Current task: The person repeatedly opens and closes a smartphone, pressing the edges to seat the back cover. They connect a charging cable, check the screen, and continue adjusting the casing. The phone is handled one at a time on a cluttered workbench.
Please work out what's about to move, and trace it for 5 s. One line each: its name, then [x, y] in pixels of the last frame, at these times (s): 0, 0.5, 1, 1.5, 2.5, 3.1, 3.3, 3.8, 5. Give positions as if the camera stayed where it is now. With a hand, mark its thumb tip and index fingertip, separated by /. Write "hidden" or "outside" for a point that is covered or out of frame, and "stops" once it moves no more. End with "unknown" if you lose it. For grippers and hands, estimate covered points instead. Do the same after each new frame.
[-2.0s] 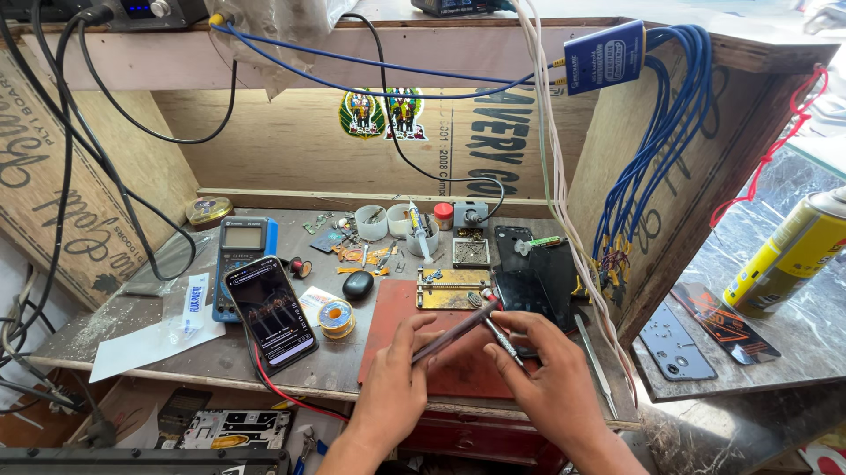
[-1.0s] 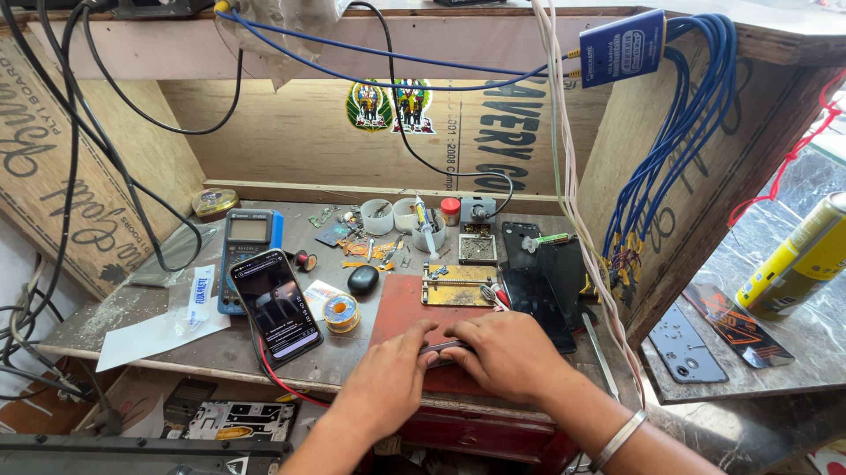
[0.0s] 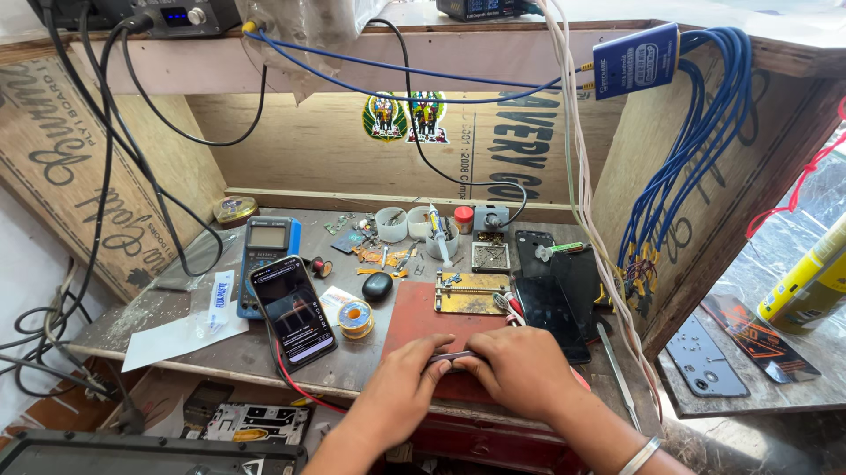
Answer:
dark smartphone with exposed back: [452, 358] [443, 355] [445, 352] [445, 354] [447, 353] [443, 353] [441, 353] [441, 353] [469, 353]
left hand: [443, 362]/[447, 339] [438, 360]/[442, 342] [449, 357]/[460, 321] [455, 351]/[455, 333] [435, 355]/[438, 316] [440, 361]/[445, 319] [437, 359]/[444, 325] [433, 356]/[439, 342] [436, 356]/[440, 340]
right hand: [461, 362]/[474, 354] [450, 364]/[466, 350] [454, 362]/[463, 343] [457, 358]/[466, 345] [444, 370]/[451, 342] [447, 357]/[457, 340] [445, 355]/[459, 343] [445, 353]/[463, 355] [503, 359]/[511, 333]

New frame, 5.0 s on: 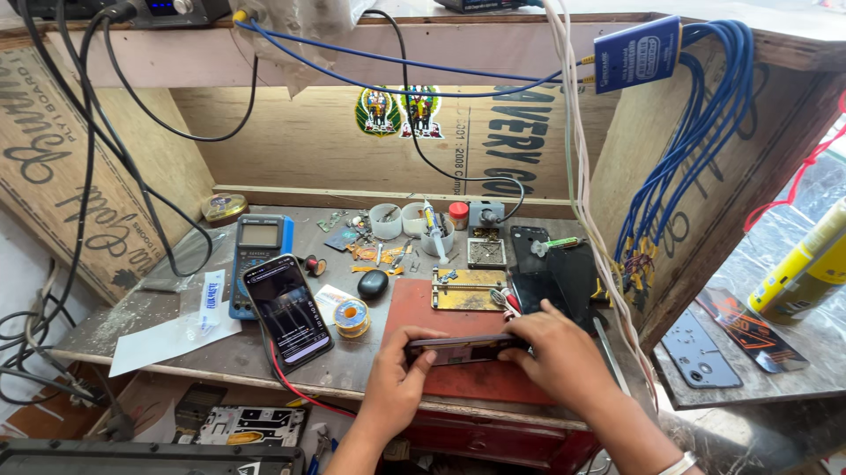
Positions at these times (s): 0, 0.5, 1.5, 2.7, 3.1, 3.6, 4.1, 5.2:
dark smartphone with exposed back: [467, 350] [439, 366] [437, 360] [480, 395] [485, 405] [480, 412] [482, 430] [492, 411]
left hand: [434, 353]/[437, 338] [415, 337]/[405, 304] [417, 335]/[409, 304] [448, 359]/[436, 327] [458, 367]/[451, 361] [489, 314]/[469, 315] [494, 321]/[480, 332] [507, 315]/[491, 321]
right hand: [501, 354]/[508, 328] [440, 396]/[456, 381] [421, 393]/[455, 372] [496, 410]/[500, 374] [485, 460]/[513, 353] [485, 466]/[522, 399] [512, 458]/[523, 404] [502, 457]/[507, 373]

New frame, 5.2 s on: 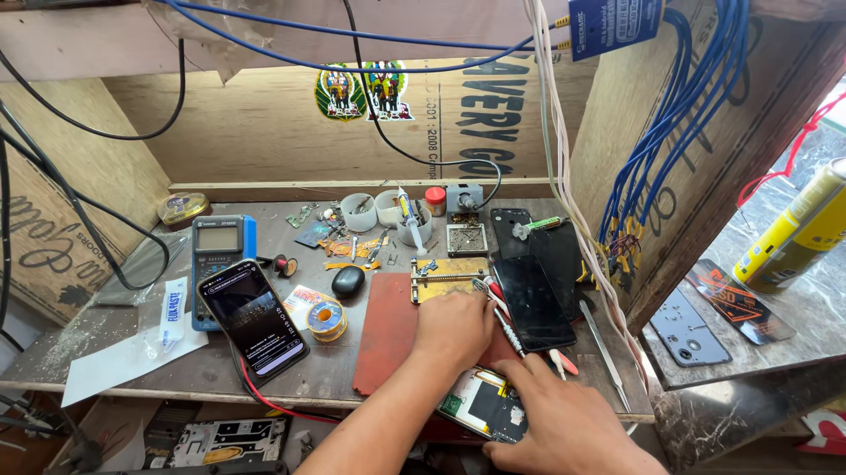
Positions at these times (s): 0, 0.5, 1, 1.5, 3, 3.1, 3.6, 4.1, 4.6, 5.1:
dark smartphone with exposed back: [482, 405] [490, 414] [481, 412] [470, 415] [458, 394] [457, 389] [458, 383] [464, 413] [466, 407] [464, 406]
left hand: [492, 302]/[477, 310] [491, 304]/[478, 312] [495, 304]/[479, 317] [494, 308]/[480, 322] [463, 282]/[447, 297] [436, 306]/[418, 314] [438, 362]/[402, 307] [435, 384]/[387, 302] [432, 364]/[396, 296] [431, 359]/[396, 299]
right hand: [496, 452]/[495, 364] [519, 455]/[508, 370] [515, 440]/[492, 419] [500, 448]/[471, 412] [512, 437]/[463, 402] [520, 431]/[467, 400] [512, 425]/[469, 399] outside/[490, 439] [477, 461]/[488, 400] [475, 457]/[487, 393]

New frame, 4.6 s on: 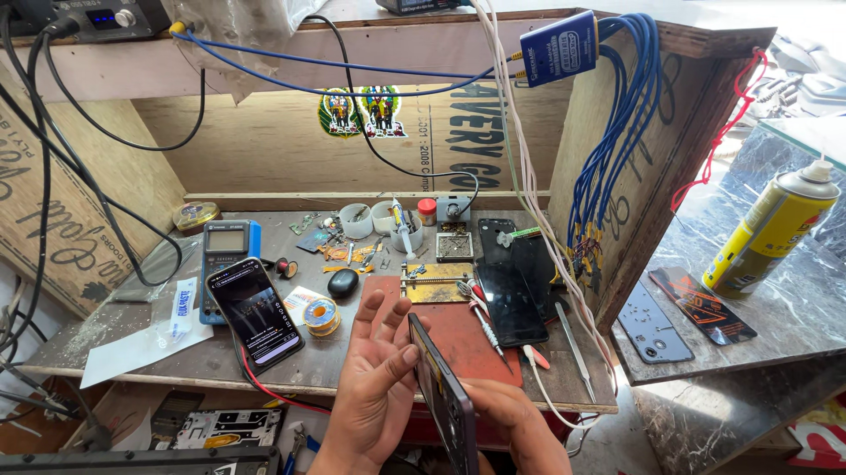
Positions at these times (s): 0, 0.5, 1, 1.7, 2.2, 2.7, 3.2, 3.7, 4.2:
dark smartphone with exposed back: [443, 393] [442, 393] [442, 384] [427, 371] [439, 373] [441, 377] [439, 372] [437, 351] [441, 357]
left hand: [412, 353]/[384, 293] [412, 349]/[384, 296] [400, 350]/[369, 302] [418, 373]/[399, 345] [425, 370]/[427, 353] [424, 377]/[424, 365] [427, 371]/[426, 350] [434, 347]/[424, 338] [427, 346]/[431, 335]
right hand: [452, 443]/[463, 388] [450, 439]/[462, 381] [502, 445]/[471, 384] [444, 369]/[462, 363] [448, 373]/[461, 365] [449, 376]/[464, 374] [448, 373]/[459, 363] [445, 346]/[465, 342] [448, 350]/[466, 351]

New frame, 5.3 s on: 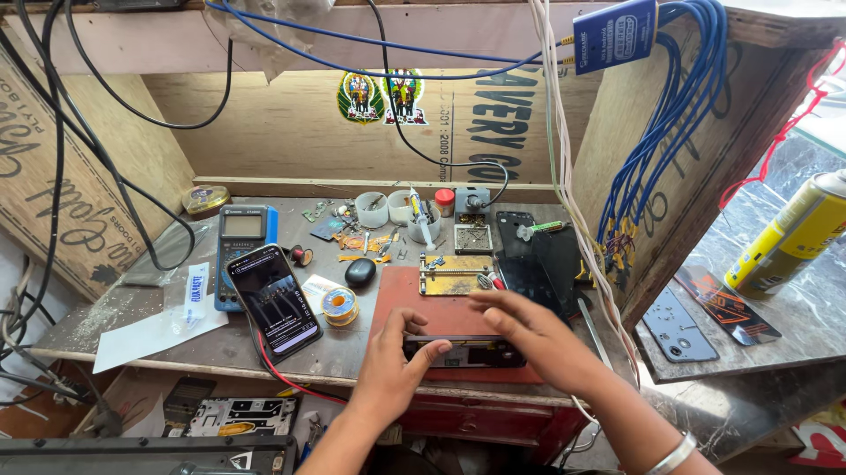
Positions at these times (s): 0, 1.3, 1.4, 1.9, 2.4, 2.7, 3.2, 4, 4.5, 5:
dark smartphone with exposed back: [465, 352] [445, 342] [446, 342] [447, 343] [447, 346] [448, 348] [448, 350] [467, 354] [463, 344] [472, 337]
left hand: [448, 342]/[423, 320] [430, 331]/[438, 303] [431, 330]/[438, 303] [431, 329]/[438, 302] [430, 332]/[435, 301] [432, 334]/[437, 301] [431, 333]/[435, 301] [441, 342]/[432, 311] [429, 349]/[418, 332] [449, 332]/[451, 320]
right hand: [487, 313]/[470, 297] [439, 372]/[457, 344] [441, 371]/[459, 342] [442, 370]/[461, 342] [442, 379]/[463, 349] [443, 385]/[465, 351] [442, 386]/[464, 356] [503, 376]/[511, 358] [520, 346]/[522, 337] [481, 353]/[486, 311]

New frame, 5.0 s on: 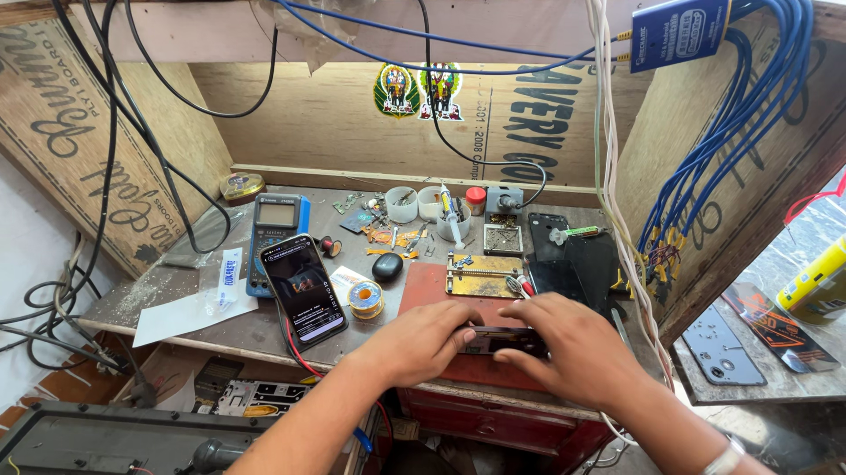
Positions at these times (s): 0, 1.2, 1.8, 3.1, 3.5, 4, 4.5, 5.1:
dark smartphone with exposed back: [496, 340] [480, 342] [470, 339] [466, 342] [467, 343] [466, 341] [462, 337] [480, 343]
left hand: [473, 334]/[475, 322] [467, 333]/[466, 323] [457, 334]/[455, 327] [471, 338]/[479, 300] [470, 345]/[481, 317] [469, 341]/[478, 310] [456, 349]/[454, 315] [444, 326]/[441, 295]
right hand: [504, 358]/[512, 315] [491, 335]/[513, 345] [478, 344]/[485, 316] [478, 344]/[477, 323] [478, 347]/[493, 343] [483, 343]/[496, 342] [475, 343]/[482, 322] [513, 371]/[519, 352]

